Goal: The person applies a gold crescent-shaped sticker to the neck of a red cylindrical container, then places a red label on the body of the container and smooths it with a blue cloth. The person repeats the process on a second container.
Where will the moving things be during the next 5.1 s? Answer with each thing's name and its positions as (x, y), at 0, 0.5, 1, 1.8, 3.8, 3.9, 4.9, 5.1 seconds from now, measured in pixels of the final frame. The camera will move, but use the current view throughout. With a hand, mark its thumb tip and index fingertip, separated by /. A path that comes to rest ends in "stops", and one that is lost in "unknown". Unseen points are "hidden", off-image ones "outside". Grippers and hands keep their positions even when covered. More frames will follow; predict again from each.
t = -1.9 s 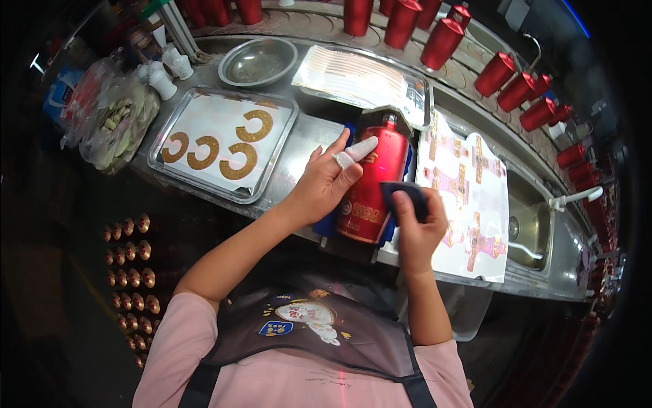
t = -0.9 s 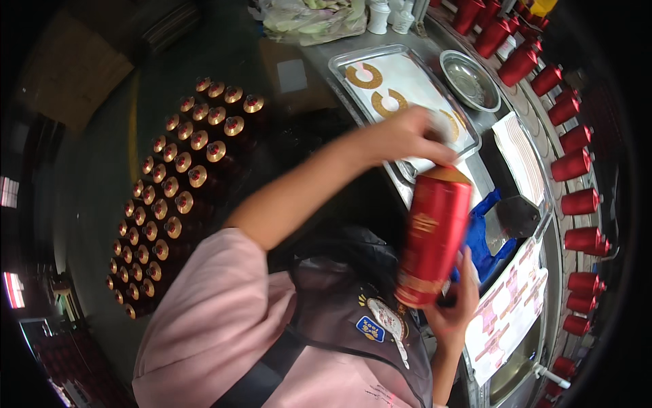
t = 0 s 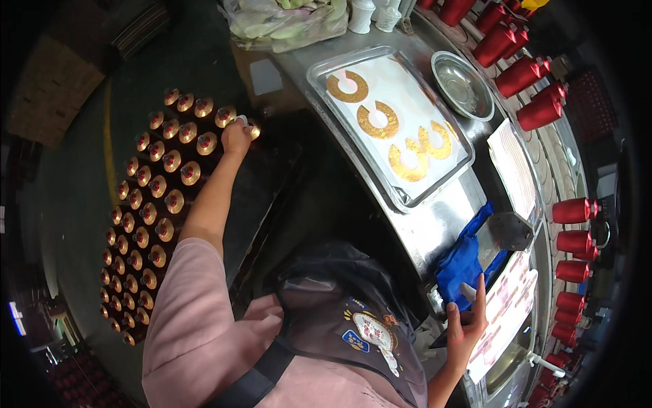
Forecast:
red metal bottle: hidden hidden (537, 91) (519, 94) (500, 212) stops
dark blue scraper: (457, 310) (463, 312) (465, 307) (476, 296) (492, 263) (493, 266) (398, 189) (398, 184)
gold crescent sticker: (410, 160) (410, 160) (410, 160) (410, 160) (410, 160) (410, 160) (408, 143) (413, 139)
left hand: (250, 126)/(244, 124) (236, 85)/(235, 83) (539, 77)/(528, 52) (517, 52)/(514, 57) (382, 96)/(352, 62) (384, 97)/(355, 64) (404, 114)/(381, 77) (403, 110)/(379, 74)
right hand: (452, 308)/(481, 276) (449, 301)/(474, 274) (488, 306)/(481, 292) (489, 292)/(486, 282) (478, 242)/(510, 227) (479, 247)/(511, 232) (405, 151)/(409, 131) (403, 147)/(406, 135)

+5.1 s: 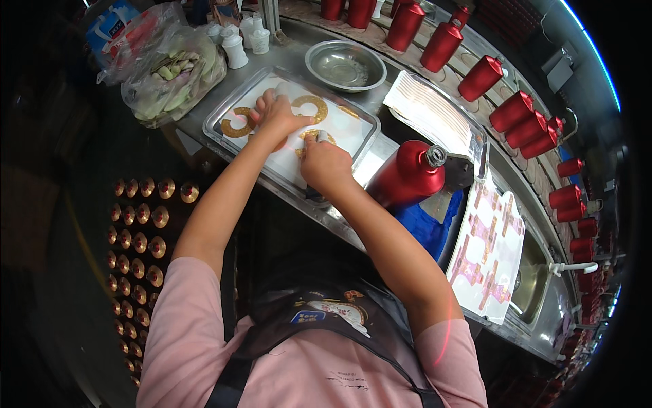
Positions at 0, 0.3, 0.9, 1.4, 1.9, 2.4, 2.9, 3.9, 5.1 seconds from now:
dark blue scraper: (314, 192) (317, 193) (402, 305) (416, 310) (345, 254) (395, 275) (450, 207) (440, 225) (432, 229)
gold crescent sticker: (311, 109) (311, 109) (279, 89) (274, 86) (337, 137) (421, 217) (427, 173) stops
left hand: (310, 123)/(283, 99) (302, 118)/(275, 95) (267, 96)/(249, 83) (248, 82)/(244, 79) (283, 110)/(285, 85) (342, 191)/(346, 145) (381, 146)/(374, 111) (405, 172)/(393, 135) (407, 174)/(393, 136)
right hand: (305, 154)/(311, 143) (307, 154)/(314, 142) (392, 270)/(398, 232) (413, 273)/(421, 245) (335, 204)/(322, 203) (401, 225)/(413, 195) (460, 167)/(459, 144) (439, 176)/(451, 144) (426, 182)/(450, 142)

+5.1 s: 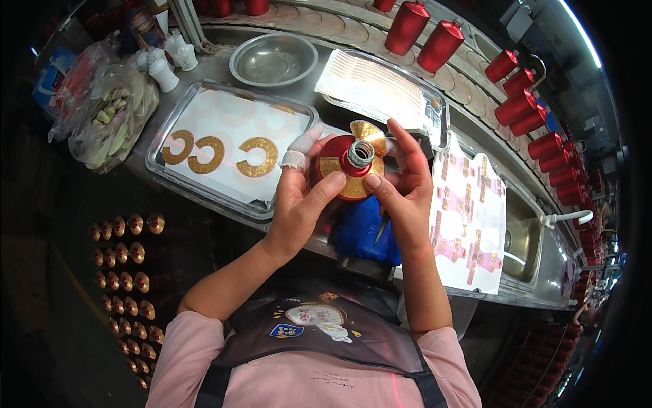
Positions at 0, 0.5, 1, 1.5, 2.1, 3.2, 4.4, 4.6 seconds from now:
red metal bottle: (347, 173) (347, 174) (348, 173) (348, 172) (350, 175) (332, 162) (338, 169) (337, 170)
dark blue scraper: (383, 226) (385, 227) (389, 227) (385, 228) (386, 227) (375, 204) (379, 209) (369, 229)
gold crescent sticker: (356, 177) (355, 179) (354, 177) (352, 177) (360, 180) (332, 154) (335, 173) (333, 176)
left hand: (339, 174)/(322, 132) (338, 176)/(321, 132) (351, 181)/(322, 130) (359, 190)/(324, 131) (343, 203)/(326, 156) (349, 193)/(307, 127) (331, 193)/(340, 130) (328, 173)/(335, 133)
right hand: (365, 177)/(390, 123) (365, 177)/(389, 123) (375, 176)/(389, 126) (369, 177)/(388, 124) (365, 183)/(394, 121) (357, 141)/(360, 102) (369, 157)/(382, 115) (352, 175)/(370, 132)

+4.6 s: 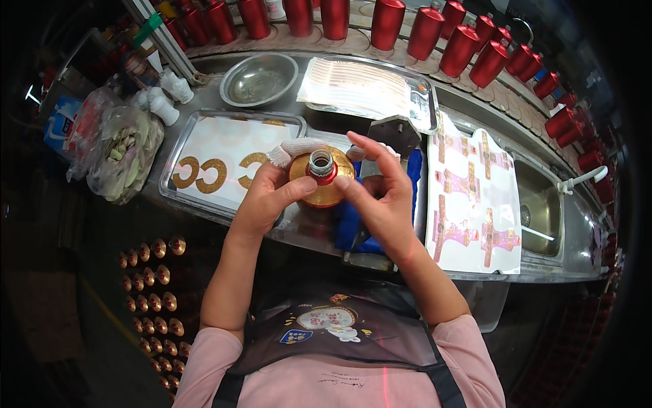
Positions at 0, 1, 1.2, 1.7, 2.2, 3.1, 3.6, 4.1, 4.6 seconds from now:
red metal bottle: (321, 178) (320, 182) (321, 181) (321, 183) (322, 182) (326, 187) (327, 187) (331, 188) (336, 189)
dark blue scraper: (363, 231) (364, 241) (371, 235) (367, 237) (374, 233) (376, 189) (390, 174) (346, 206) (348, 212)
gold crescent sticker: (321, 185) (324, 185) (325, 184) (326, 186) (326, 186) (327, 191) (329, 190) (333, 190) (339, 189)
left hand: (312, 183)/(319, 144) (326, 191)/(321, 149) (327, 191)/(323, 152) (328, 192)/(323, 151) (331, 193)/(324, 151) (331, 201)/(331, 157) (335, 197)/(331, 155) (341, 226)/(334, 156) (356, 206)/(329, 159)
right hand: (339, 181)/(350, 137) (338, 193)/(344, 159) (341, 188)/(343, 158) (341, 183)/(342, 157) (341, 190)/(342, 159) (369, 185)/(376, 166) (377, 171)/(387, 153) (364, 226)/(346, 220) (351, 210)/(344, 208)

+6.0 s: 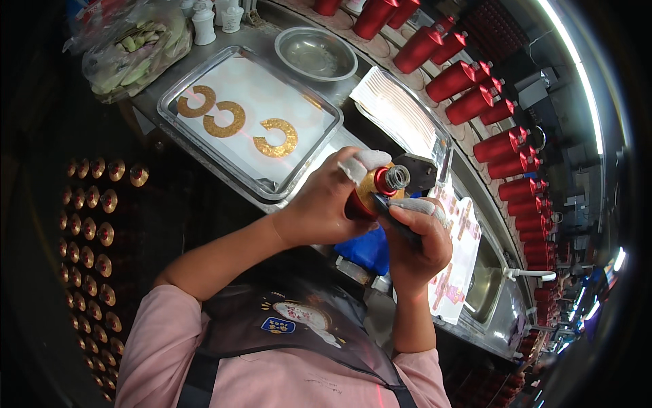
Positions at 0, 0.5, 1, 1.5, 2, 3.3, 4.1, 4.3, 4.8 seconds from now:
red metal bottle: (373, 194) (373, 186) (376, 180) (378, 178) (369, 167) (363, 152) (365, 148) (365, 134) (353, 130)
dark blue scraper: (395, 217) (393, 215) (383, 207) (389, 211) (403, 185) (380, 108) (403, 186) (353, 190) (343, 154)
gold crescent sticker: (373, 192) (371, 185) (374, 182) (372, 179) (359, 174) (362, 165) (368, 159) (369, 146) (355, 139)
left hand: (378, 220)/(383, 164) (384, 215)/(382, 152) (372, 208)/(377, 152) (376, 205)/(371, 147) (356, 210)/(358, 146) (349, 206)/(360, 128) (366, 191)/(365, 133) (374, 178)/(361, 123) (361, 172)/(341, 120)
right hand: (380, 216)/(391, 209) (375, 214)/(390, 206) (374, 212)/(378, 199) (370, 218)/(378, 207) (393, 179)/(403, 168) (362, 117)/(361, 106) (384, 189)/(397, 178) (361, 194)/(362, 178) (346, 176)/(344, 155)

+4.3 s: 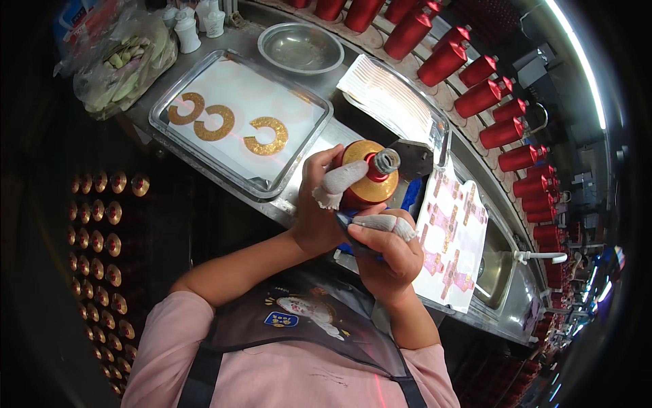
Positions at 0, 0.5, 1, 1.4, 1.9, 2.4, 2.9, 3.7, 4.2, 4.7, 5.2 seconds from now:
red metal bottle: (365, 176) (351, 168) (356, 235) (409, 268) (403, 259) (401, 239) stops
dark blue scraper: (354, 234) (341, 194) (356, 309) (406, 319) (409, 314) (412, 310) (444, 243) (407, 341) (410, 336) (420, 340) (421, 337)
gold crescent sticker: (371, 180) (355, 170) (352, 232) (421, 206) (417, 214) (415, 210) (415, 210) hidden hidden hidden hidden
left hand: (378, 209)/(360, 155) (364, 201)/(338, 149) (352, 262)/(332, 208) (414, 254)/(396, 193) (414, 250)/(386, 195) (339, 109)/(323, 96) (416, 135)/(420, 123) (359, 287)/(365, 256) (363, 284)/(380, 227) (378, 279)/(359, 210) (365, 266)/(352, 211)
right hand: (364, 234)/(363, 224) (346, 216)/(342, 200) (360, 301)/(371, 290) (407, 285)/(404, 275) (388, 287)/(399, 261) (412, 278)/(421, 253) (445, 217)/(456, 188) (398, 300)/(402, 305) (403, 292)/(406, 298) (413, 301)/(417, 305) (414, 293)/(417, 300)

